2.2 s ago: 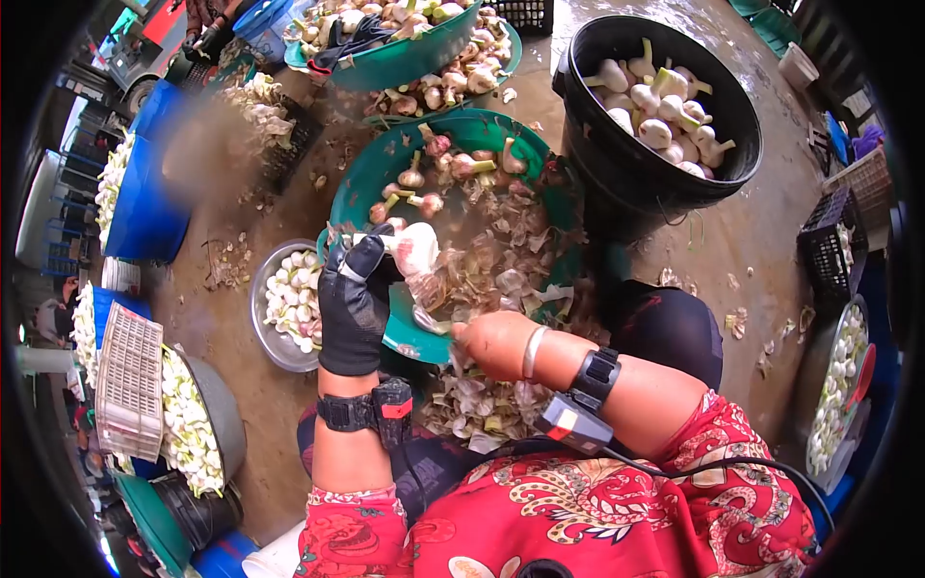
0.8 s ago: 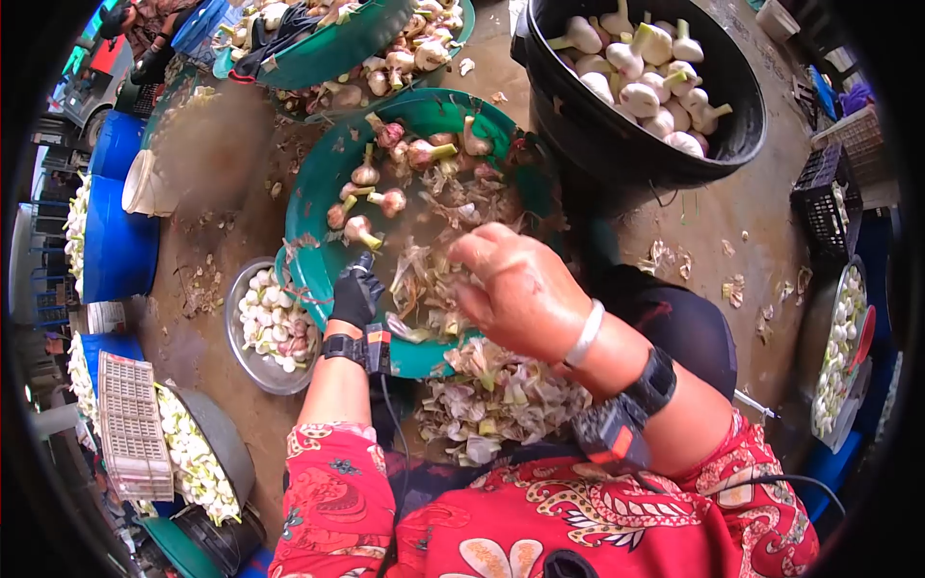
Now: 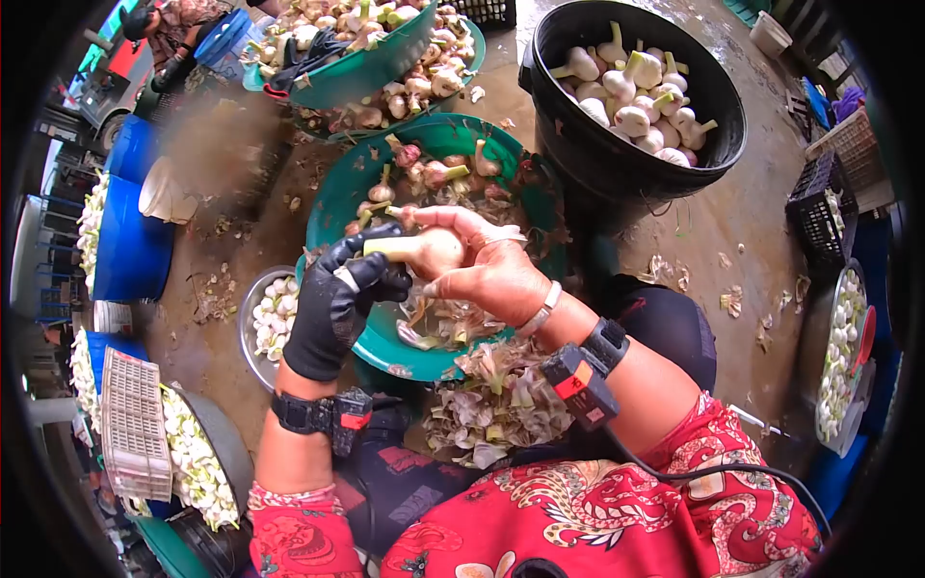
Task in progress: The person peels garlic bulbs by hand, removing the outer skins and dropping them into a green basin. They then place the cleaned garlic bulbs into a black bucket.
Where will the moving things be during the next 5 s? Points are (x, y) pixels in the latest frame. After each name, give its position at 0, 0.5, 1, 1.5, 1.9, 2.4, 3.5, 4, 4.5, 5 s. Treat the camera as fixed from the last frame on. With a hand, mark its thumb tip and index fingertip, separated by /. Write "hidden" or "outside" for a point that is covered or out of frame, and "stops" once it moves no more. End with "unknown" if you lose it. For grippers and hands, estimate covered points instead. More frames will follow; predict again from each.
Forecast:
garlic bulb with pale green stem: (434, 253) (431, 254) (434, 276) (432, 270) (433, 277) (366, 255) (640, 90) stops
left hand: (376, 260)/(393, 234) (379, 277)/(387, 254) (385, 295)/(385, 268) (379, 293)/(382, 268) (408, 296)/(393, 250) (324, 269)/(341, 258) (430, 225)/(427, 219) (480, 228)/(472, 200) (496, 231)/(492, 211) (499, 250)/(496, 243)
right hand: (427, 283)/(414, 210) (424, 293)/(420, 222) (437, 254)/(410, 282) (449, 262)/(422, 277) (422, 319)/(421, 263) (492, 270)/(478, 259) (467, 258)/(469, 230) (525, 194)/(526, 182) (534, 194)/(527, 179) (537, 192)/(535, 186)

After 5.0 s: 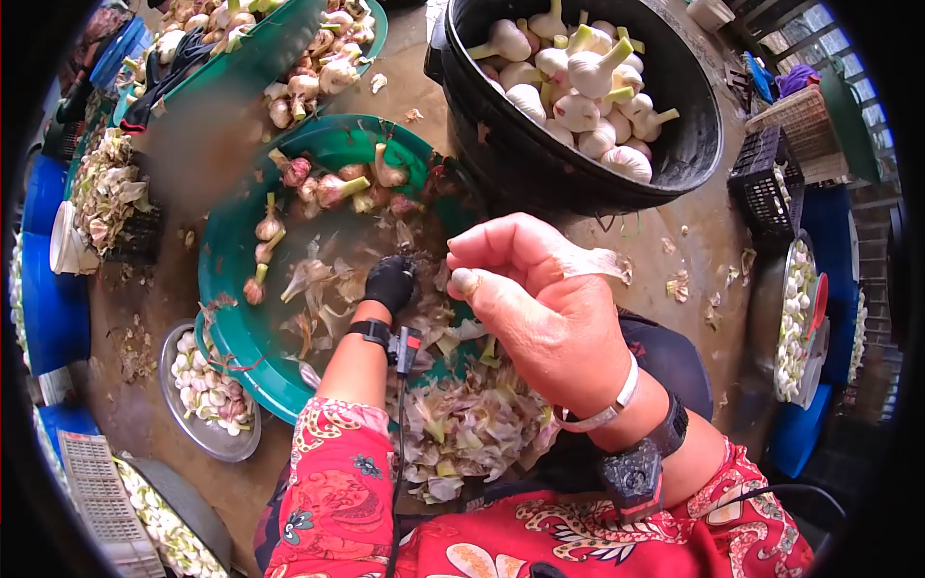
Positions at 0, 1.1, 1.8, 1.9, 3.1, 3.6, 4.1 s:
garlic bulb with short stem: hidden (322, 419) (328, 418) (327, 425) (323, 452) (251, 378) (615, 73)
left hand: (415, 271)/(411, 262) (274, 438)/(269, 400) (282, 457)/(267, 404) (277, 461)/(269, 405) (295, 469)/(266, 417) (215, 401)/(229, 378) (224, 291)/(240, 261)
right hand: (463, 275)/(458, 260) (326, 480)/(281, 386) (325, 466)/(306, 393) (326, 480)/(299, 390) (305, 436)/(304, 451) (483, 284)/(427, 294) (407, 415)/(389, 375)

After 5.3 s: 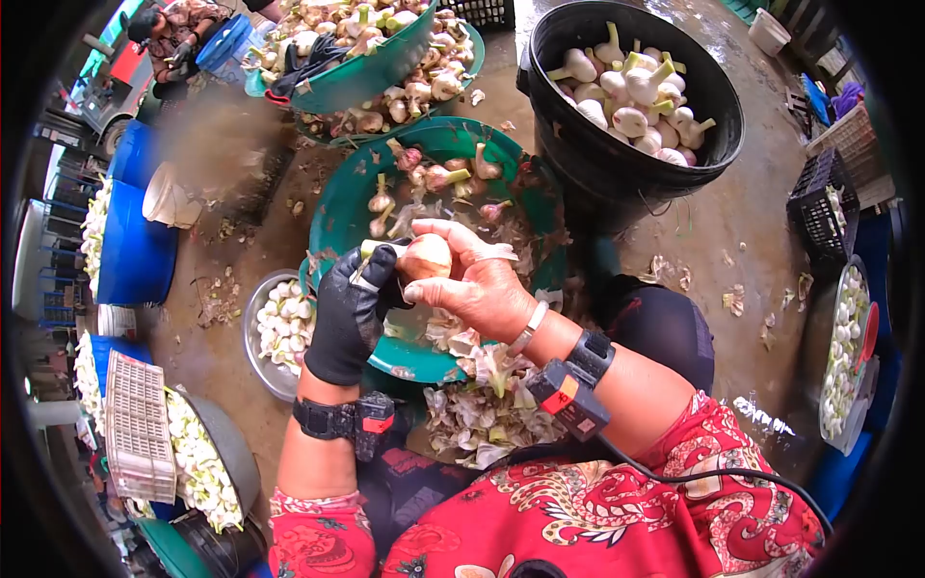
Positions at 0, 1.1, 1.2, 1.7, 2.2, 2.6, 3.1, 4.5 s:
garlic bulb with pale green stem: (423, 259) (442, 326) (443, 322) (438, 307) (342, 276) (544, 49) hidden hidden
left hand: (387, 251)/(408, 254) (414, 304)/(414, 287) (407, 302)/(415, 273) (407, 301)/(404, 278) (304, 273)/(326, 260) (335, 134)/(382, 107) (507, 211)/(500, 194) (420, 284)/(426, 273)
right hand: (409, 294)/(414, 226) (440, 295)/(423, 327) (438, 291)/(422, 322) (424, 289)/(408, 289) (518, 207)/(489, 220) (492, 363)/(489, 355) (501, 300)/(498, 285) (443, 273)/(443, 245)

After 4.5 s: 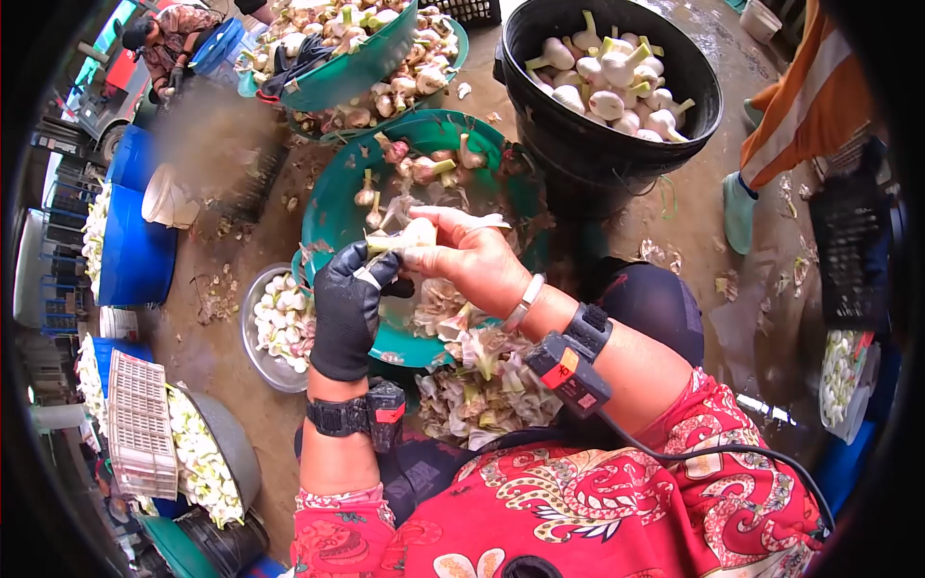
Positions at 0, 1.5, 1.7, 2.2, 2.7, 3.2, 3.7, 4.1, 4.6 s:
small garlic bulb: (415, 238) (409, 257) (380, 254) hidden hidden hidden hidden hidden hidden
small garlic bulb with long stem: (374, 218) (374, 218) (374, 218) (374, 218) (368, 200) (397, 214) (398, 252) (404, 257) (404, 265)
left hand: (392, 260)/(398, 250) (380, 266)/(387, 247) (362, 266)/(369, 244) (293, 269)/(290, 261) (386, 204)/(375, 192) (377, 200)/(394, 203) (366, 251)/(384, 253) (383, 268)/(390, 257) (377, 280)/(379, 251)
right hand: (411, 248)/(412, 223) (411, 241)/(407, 217) (410, 296)/(403, 290) (486, 380)/(487, 378) (457, 301)/(450, 280) (403, 253)/(409, 190) (392, 256)/(383, 227) (402, 238)/(394, 246) (408, 242)/(398, 249)

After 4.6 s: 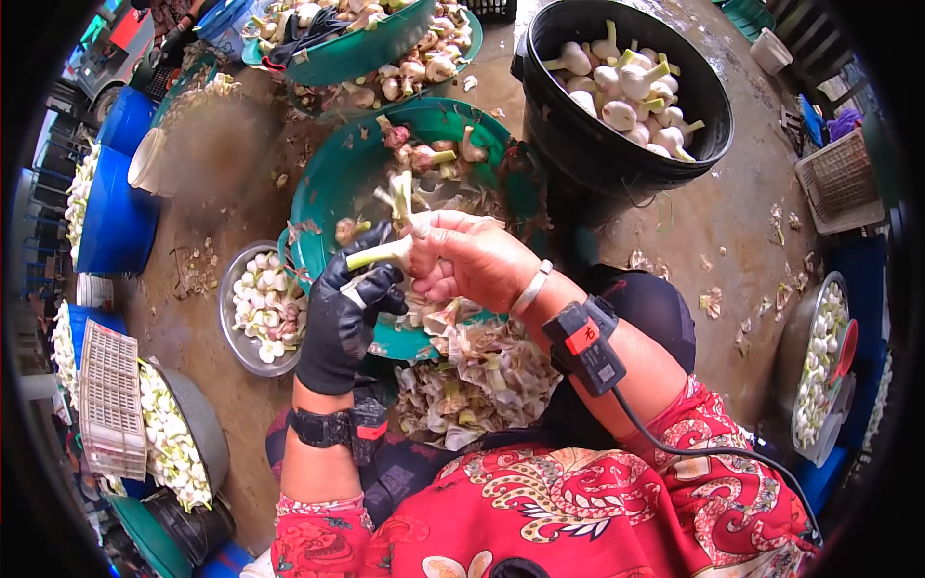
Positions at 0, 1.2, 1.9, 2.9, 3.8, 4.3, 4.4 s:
small garlic bulb with long stem: (415, 254) (383, 256) hidden hidden hidden hidden hidden
garlic bulb with green stem: (347, 230) hidden (333, 235) (398, 247) (404, 242) (412, 244) (417, 231)
left hand: (382, 267)/(385, 237) (353, 253)/(355, 240) (338, 235)/(336, 226) (359, 255)/(372, 241) (354, 261)/(369, 242) (369, 273)/(376, 260) (364, 263)/(375, 249)
right hand: (420, 230)/(407, 236) (430, 306)/(427, 298) (451, 300)/(449, 294) (391, 293)/(396, 209) (392, 281)/(397, 206) (413, 227)/(400, 212) (417, 224)/(415, 194)

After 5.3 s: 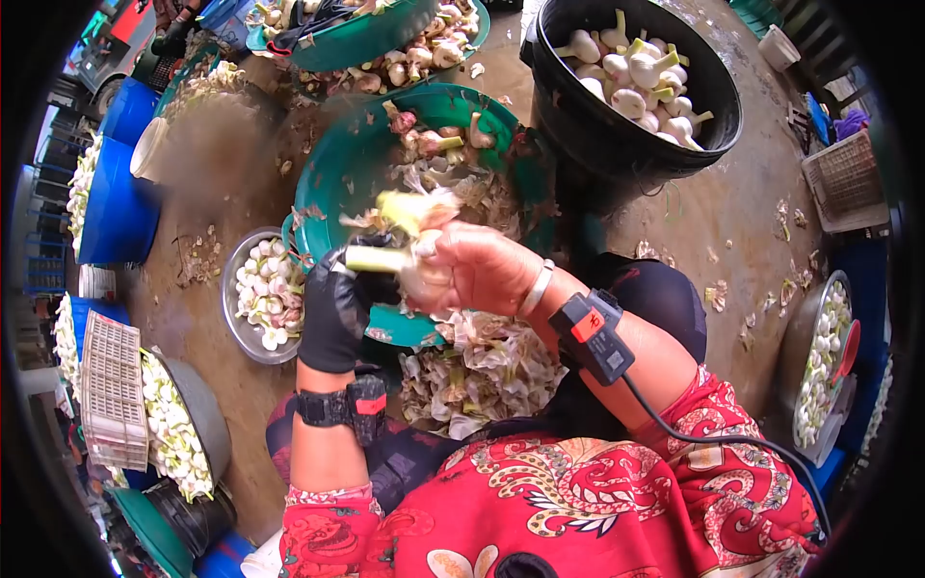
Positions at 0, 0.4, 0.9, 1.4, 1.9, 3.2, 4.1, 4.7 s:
garlic bulb with green stem: (423, 275) (420, 266) (371, 240) (425, 249) (368, 221) hidden hidden hidden
reddish garlic bulb with thick stem: (429, 143) (429, 143) (429, 143) (429, 143) (429, 143) (447, 156) (421, 236) (427, 264)
left hand: (374, 261)/(386, 248) (379, 242)/(390, 223) (326, 239)/(337, 221) (410, 237)/(408, 216) (320, 210)/(344, 204) (417, 139)/(427, 140) (372, 234)/(387, 219) (386, 255)/(390, 232)
right hand: (432, 244)/(412, 248) (411, 236)/(403, 221) (479, 328)/(465, 314) (451, 254)/(452, 244) (512, 304)/(509, 296) (456, 182)/(477, 124) (417, 253)/(415, 186) (418, 223)/(403, 247)

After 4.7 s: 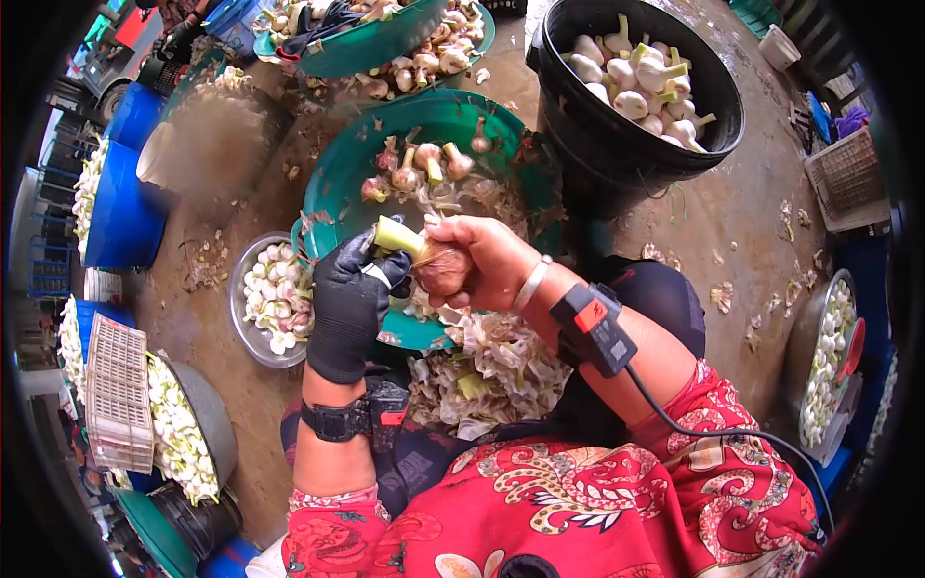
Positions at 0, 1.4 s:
reddish garlic bulb with thick stem: (439, 266) (399, 234)
left hand: (399, 257)/(403, 234) (406, 249)/(400, 207)
right hand: (431, 226)/(416, 249) (447, 253)/(445, 238)

